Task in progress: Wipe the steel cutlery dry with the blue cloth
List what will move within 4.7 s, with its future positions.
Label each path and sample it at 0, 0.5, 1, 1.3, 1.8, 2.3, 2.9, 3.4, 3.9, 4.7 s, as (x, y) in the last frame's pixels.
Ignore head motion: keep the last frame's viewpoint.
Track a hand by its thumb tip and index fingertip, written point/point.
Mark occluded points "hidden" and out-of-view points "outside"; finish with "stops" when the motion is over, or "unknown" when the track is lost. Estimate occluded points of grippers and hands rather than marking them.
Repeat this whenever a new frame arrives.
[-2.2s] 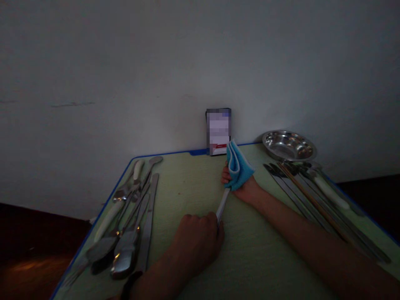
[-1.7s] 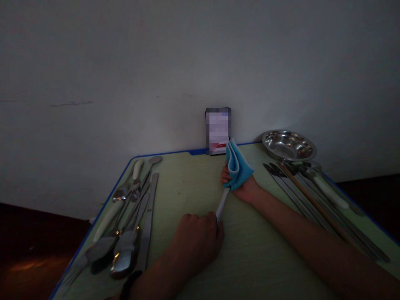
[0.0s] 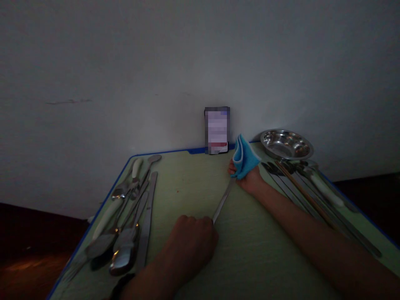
blue cloth: (245, 158) (237, 155) (232, 158) (243, 156) (248, 155) (230, 169) (220, 181) (213, 213) (221, 175) (255, 160)
steel table knife: (222, 204) (193, 180) (215, 191) (226, 189) (230, 196) (223, 182) (220, 185) (190, 195) (205, 148) (214, 141)
left hand: (210, 227)/(206, 240) (172, 204)/(162, 223) (210, 215)/(197, 235) (222, 208)/(225, 230) (226, 225)/(217, 245) (221, 207)/(217, 229) (190, 184)/(193, 191) (183, 183)/(193, 199) (199, 129)/(195, 157) (193, 121)/(189, 127)
right hand: (242, 152)/(241, 159) (243, 142)/(231, 140) (232, 153)/(228, 150) (237, 155)/(239, 155) (241, 153)/(243, 152) (222, 168)/(223, 171) (214, 174)/(216, 182) (205, 208)/(212, 214) (214, 163)/(214, 166) (245, 150)/(242, 157)

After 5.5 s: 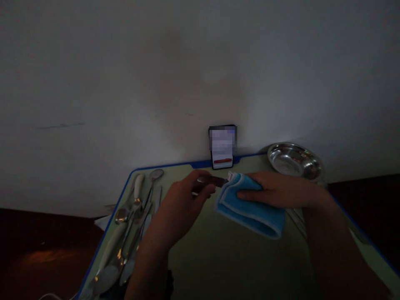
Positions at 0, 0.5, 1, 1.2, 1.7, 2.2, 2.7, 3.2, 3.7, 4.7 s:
blue cloth: (249, 208) (264, 211) (242, 217) (239, 219) (258, 211) (258, 212) (255, 213) (252, 215) (266, 205) (242, 208)
steel table knife: (230, 183) (238, 186) (232, 190) (224, 195) (230, 191) (229, 196) (226, 198) (222, 201) (217, 182) (222, 179)
left hand: (213, 187)/(215, 183) (200, 185)/(202, 187) (213, 186)/(216, 183) (214, 193)/(216, 193) (209, 194)/(208, 198) (216, 198)/(215, 202) (221, 203)/(220, 206) (223, 205)/(225, 208) unknown
right hand: (242, 197)/(239, 198) (255, 201)/(249, 197) (243, 211)/(238, 205) (241, 209)/(228, 201) (244, 199)/(240, 200) (245, 198)/(248, 204) (241, 197)/(247, 204) (235, 199)/(248, 207) (249, 189)/(253, 197) (231, 191)/(235, 197)

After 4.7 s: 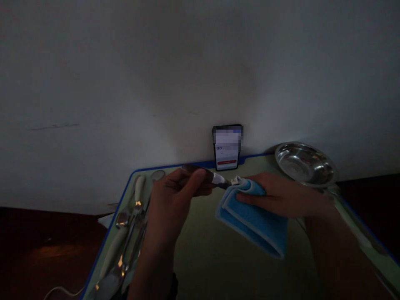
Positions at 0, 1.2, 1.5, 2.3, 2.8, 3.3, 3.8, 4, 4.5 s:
blue cloth: (252, 217) (243, 212) (242, 212) (245, 182) (247, 165) (263, 160) (281, 154) (269, 157) (290, 153)
steel table knife: (230, 184) (220, 184) (217, 182) (230, 180) (238, 179) (243, 191) (237, 181) (233, 183) (240, 180)
left hand: (203, 172)/(206, 177) (202, 175)/(208, 183) (212, 181)/(214, 184) (213, 184)/(219, 185) (233, 220)/(230, 234) (215, 232)/(214, 252) (206, 213)/(210, 215) (212, 210)/(214, 215) (206, 212)/(208, 216)
right hand: (240, 198)/(244, 203) (228, 194)/(238, 205) (227, 194)/(234, 205) unknown

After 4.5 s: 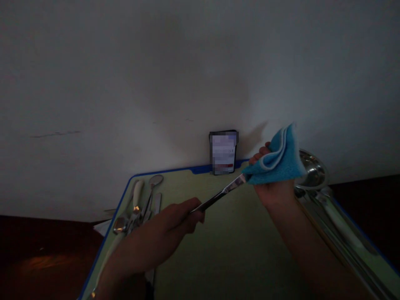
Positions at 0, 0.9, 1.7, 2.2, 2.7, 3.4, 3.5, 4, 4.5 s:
blue cloth: (278, 158) (238, 220) (231, 243) (224, 254) (225, 224) (223, 231) stops
steel table knife: (234, 184) (239, 219) (212, 225) (200, 222) (179, 227) (246, 251) (247, 251) (288, 233) (298, 235)
left hand: (202, 215)/(204, 219) (222, 241)/(221, 258) (215, 247)/(216, 245) (210, 247)/(210, 241) (194, 241)/(195, 232) (231, 280)/(234, 277) (237, 289)/(236, 292) (235, 287)/(237, 284) (225, 268)/(229, 258)
right hand: (274, 145)/(271, 148) (252, 208)/(238, 202) (235, 229)/(235, 208) (232, 265)/(237, 229) (250, 218)/(249, 196) (250, 242)/(236, 236) (251, 242)/(238, 246) (275, 210)/(270, 213) (280, 215)/(282, 219)

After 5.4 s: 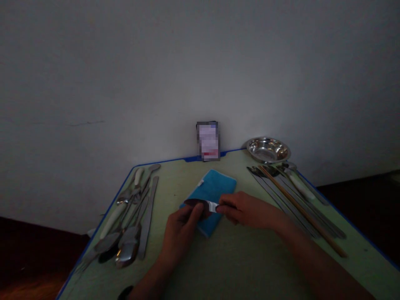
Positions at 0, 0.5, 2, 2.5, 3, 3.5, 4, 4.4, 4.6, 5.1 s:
steel table knife: (223, 208) (263, 195) (276, 207) stops
left hand: (202, 204)/(207, 214) (210, 216)/(214, 206) (278, 197)/(269, 176) (276, 196)/(267, 175) (277, 199)/(262, 175) (273, 195)/(267, 179) (274, 197)/(264, 178) (275, 196)/(266, 178) (274, 195)/(268, 177) (206, 203)/(207, 188)
right hand: (219, 210)/(222, 218) (256, 187)/(257, 192) (281, 178)/(282, 163) (283, 176)/(285, 161) (282, 178)/(287, 164) (281, 180)/(289, 165) (284, 177)/(289, 164) (292, 173)/(290, 164) (293, 172)/(293, 164) (222, 201)/(221, 178)

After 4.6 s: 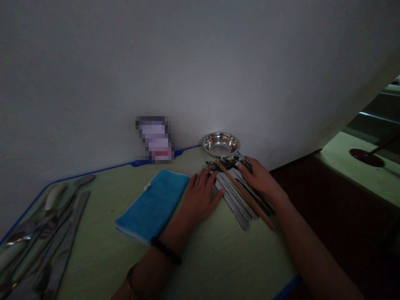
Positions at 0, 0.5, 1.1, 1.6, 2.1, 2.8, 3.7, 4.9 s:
blue cloth: (154, 205) (159, 207) (152, 209) (152, 209) (152, 209) (152, 209) (170, 192) (171, 195)
steel table knife: (70, 238) (70, 238) (70, 238) (70, 238) (71, 257) (112, 252) (129, 234) (110, 237)
left hand: (224, 191)/(219, 173) (149, 216)/(151, 198) (77, 234)/(63, 221) (101, 225)/(84, 212) (112, 228)/(102, 212) (109, 245)/(123, 231) (134, 233)/(136, 233) (120, 215)/(132, 212)
right hand: (240, 166)/(243, 158) (168, 210)/(168, 183) (148, 223)/(152, 200) (148, 223)/(153, 200) (148, 223)/(152, 200) (166, 207)/(165, 192) (178, 191)/(183, 179) (176, 190)/(183, 190)

